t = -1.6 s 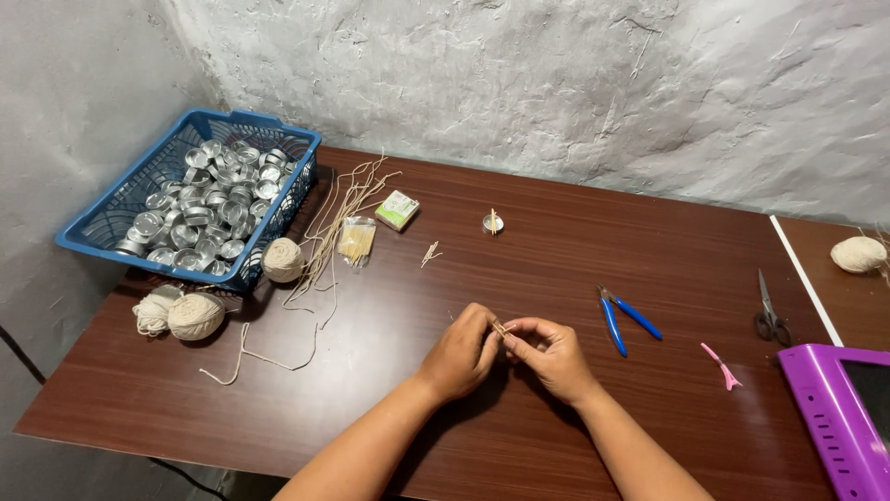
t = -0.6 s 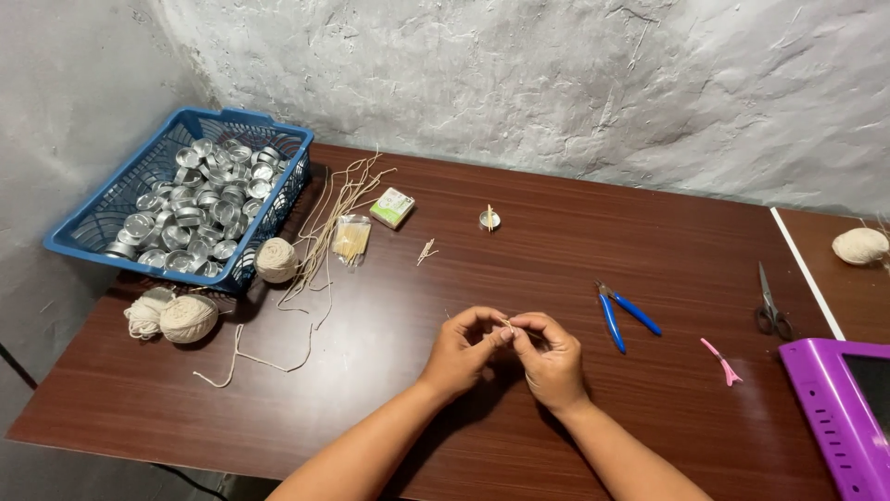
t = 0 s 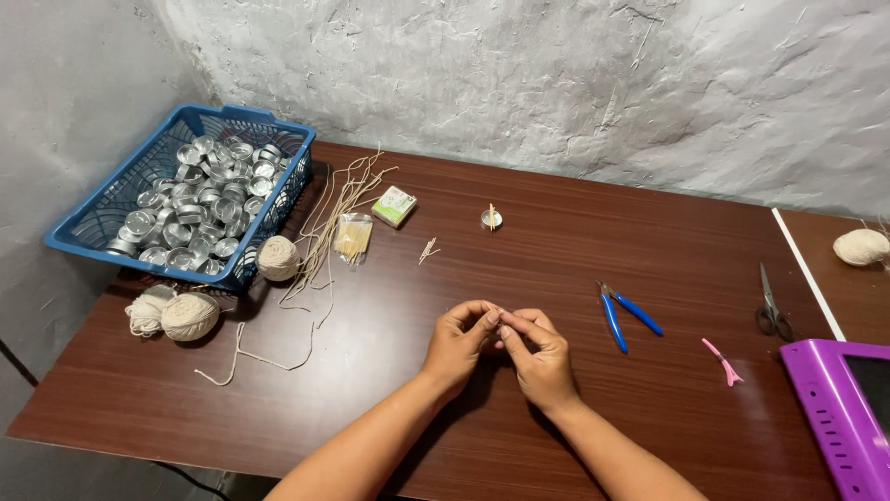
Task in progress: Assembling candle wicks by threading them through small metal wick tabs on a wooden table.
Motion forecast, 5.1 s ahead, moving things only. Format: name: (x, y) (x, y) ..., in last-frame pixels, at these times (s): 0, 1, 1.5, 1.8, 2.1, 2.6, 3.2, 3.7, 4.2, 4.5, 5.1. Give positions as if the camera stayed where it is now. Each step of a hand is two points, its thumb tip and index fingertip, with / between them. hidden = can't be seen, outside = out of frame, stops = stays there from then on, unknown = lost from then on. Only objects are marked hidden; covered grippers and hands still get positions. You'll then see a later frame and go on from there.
wooden toothpick pair with short wick: (499, 317) (501, 314) (499, 314) (500, 316) (502, 319) (502, 322) (504, 325) (505, 328) (505, 324) (511, 331) (513, 339)
left hand: (497, 310)/(500, 310) (505, 317)/(503, 308) (499, 317)/(500, 310) (501, 319)/(501, 313) (505, 323)/(503, 318) (501, 322)/(504, 319) (503, 326)/(507, 323) (509, 330)/(510, 319) (507, 327)/(508, 318) (513, 336)/(516, 329) (516, 341)/(514, 339)
right hand: (502, 328)/(497, 317) (502, 325)/(512, 316) (493, 335)/(497, 329) (499, 333)/(499, 332) (500, 332)/(499, 337) (498, 335)/(500, 326) (509, 330)/(505, 327) (513, 324)/(508, 327) (513, 322)/(509, 316) (516, 326)/(505, 317) (517, 325)/(510, 330)

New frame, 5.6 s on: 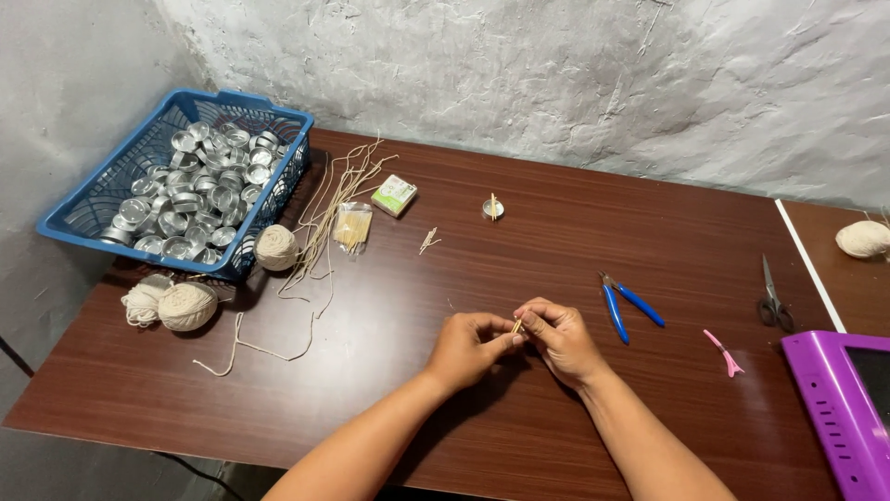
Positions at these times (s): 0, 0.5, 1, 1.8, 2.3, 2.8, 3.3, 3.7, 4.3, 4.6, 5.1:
wooden toothpick pair with short wick: (517, 327) (517, 326) (520, 325) (518, 321) (517, 322) (431, 248) (442, 259) (447, 262) (453, 265) stops
left hand: (522, 340)/(520, 328) (515, 331)/(518, 329) (516, 331)/(522, 331) (515, 323)/(522, 329) (515, 326)/(522, 329) (431, 258)/(440, 257) (443, 268)/(451, 269) (447, 271)/(455, 272) (451, 275)/(460, 275) stops
right hand: (522, 312)/(514, 317) (520, 311)/(513, 318) (527, 308)/(519, 318) (520, 309)/(512, 314) (517, 308)/(510, 312) (499, 317)/(494, 300) (507, 316)/(507, 302) (544, 301)/(536, 280) (529, 319)/(529, 315) (529, 314)/(529, 310) (554, 319)/(547, 308)

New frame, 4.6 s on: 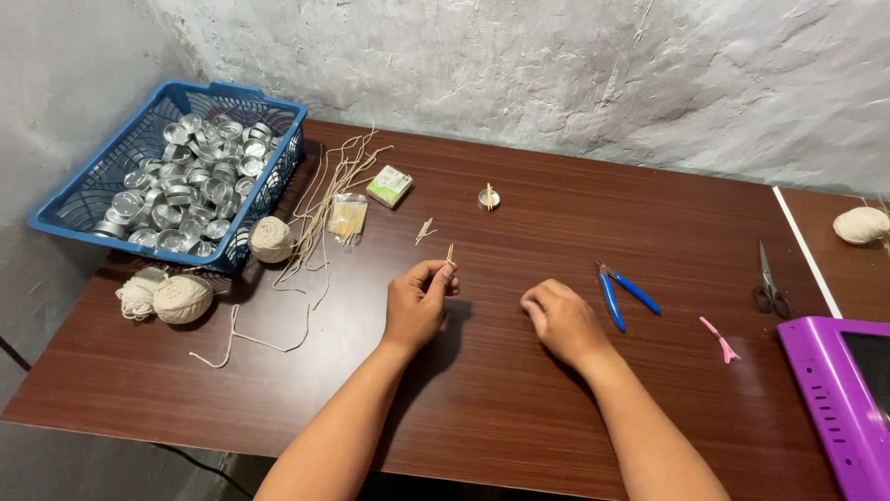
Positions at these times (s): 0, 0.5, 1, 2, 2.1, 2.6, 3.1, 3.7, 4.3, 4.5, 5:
wooden toothpick pair with short wick: (449, 257) (449, 258) (451, 260) (462, 263) (463, 263) (505, 302) (511, 309) (511, 303) (506, 297) (510, 295) (513, 305)
left hand: (448, 268)/(456, 268) (446, 269)/(456, 269) (451, 272)/(458, 275) (463, 273)/(470, 281) (465, 274)/(471, 283) (502, 311)/(509, 315) (506, 316)/(512, 319) (500, 309)/(509, 293) (496, 306)/(507, 288) (491, 308)/(503, 291) (490, 317)/(510, 305)
right hand: (525, 305)/(526, 301) (551, 310)/(543, 299) (505, 349)/(499, 338) (501, 472)/(501, 481) (504, 475)/(499, 487) (543, 289)/(532, 283) (515, 307)/(504, 304) (512, 302)/(507, 298) (511, 308)/(515, 276) (520, 301)/(521, 278) (517, 304)/(512, 298)

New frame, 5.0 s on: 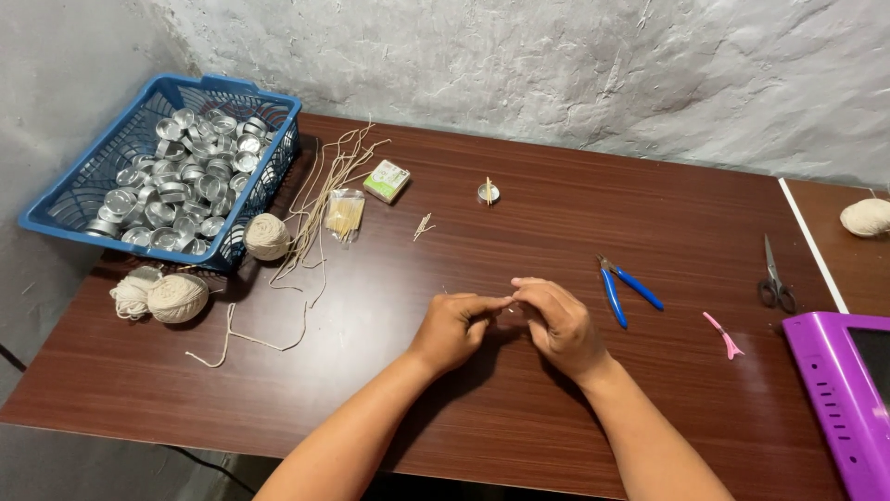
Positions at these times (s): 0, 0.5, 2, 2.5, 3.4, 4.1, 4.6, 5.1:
wooden toothpick pair with short wick: (512, 302) (514, 328) (514, 309) (515, 309) (518, 313) (513, 312) stops
left hand: (488, 315)/(509, 302) (498, 338)/(513, 338) (492, 315)/(513, 314) (494, 315)/(507, 313) (497, 316)/(503, 313) (501, 317)/(500, 310) (504, 317)/(505, 312) (503, 313)/(507, 317)
right hand: (516, 301)/(511, 296) (521, 325)/(514, 310) (520, 308)/(514, 310) (514, 316)/(511, 311) stops

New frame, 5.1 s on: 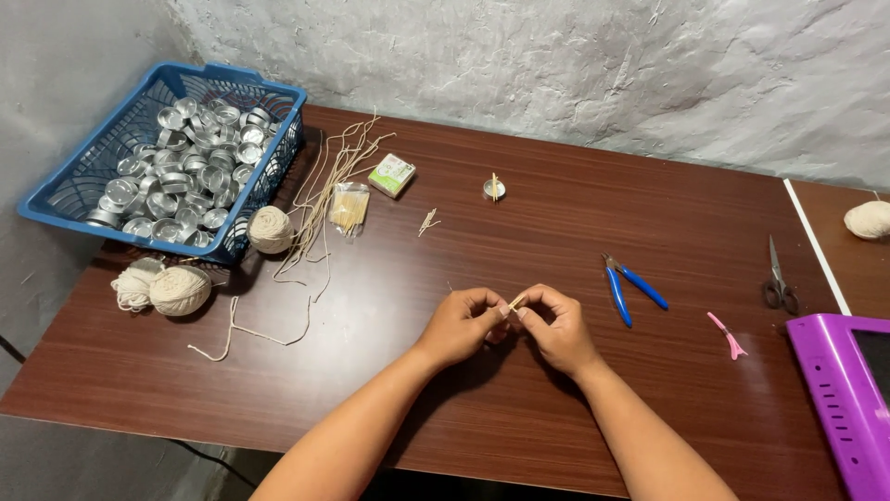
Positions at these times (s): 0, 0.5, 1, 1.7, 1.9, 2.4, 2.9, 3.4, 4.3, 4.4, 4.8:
right hand: (516, 312)/(512, 311) (522, 300)/(514, 300) (520, 298)/(514, 300) (516, 305)/(515, 311) (516, 304)/(515, 307) (517, 303)/(510, 302) (518, 306)/(511, 310) (513, 308)/(515, 313) (518, 310)/(517, 303) (521, 308)/(524, 294) (518, 309)/(516, 298)

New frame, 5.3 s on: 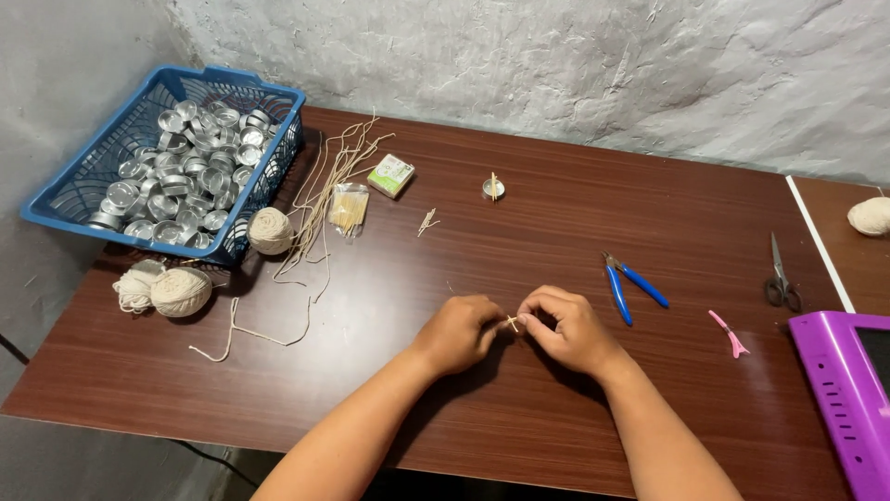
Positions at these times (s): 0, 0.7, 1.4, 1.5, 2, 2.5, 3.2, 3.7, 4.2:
right hand: (521, 315)/(521, 319) (514, 310)/(509, 305) (512, 313)/(508, 309) (513, 313)/(509, 308) (511, 309)/(506, 303) (513, 302)/(511, 302) (515, 301)/(512, 304) (513, 307)/(508, 309) (514, 308)/(509, 313)

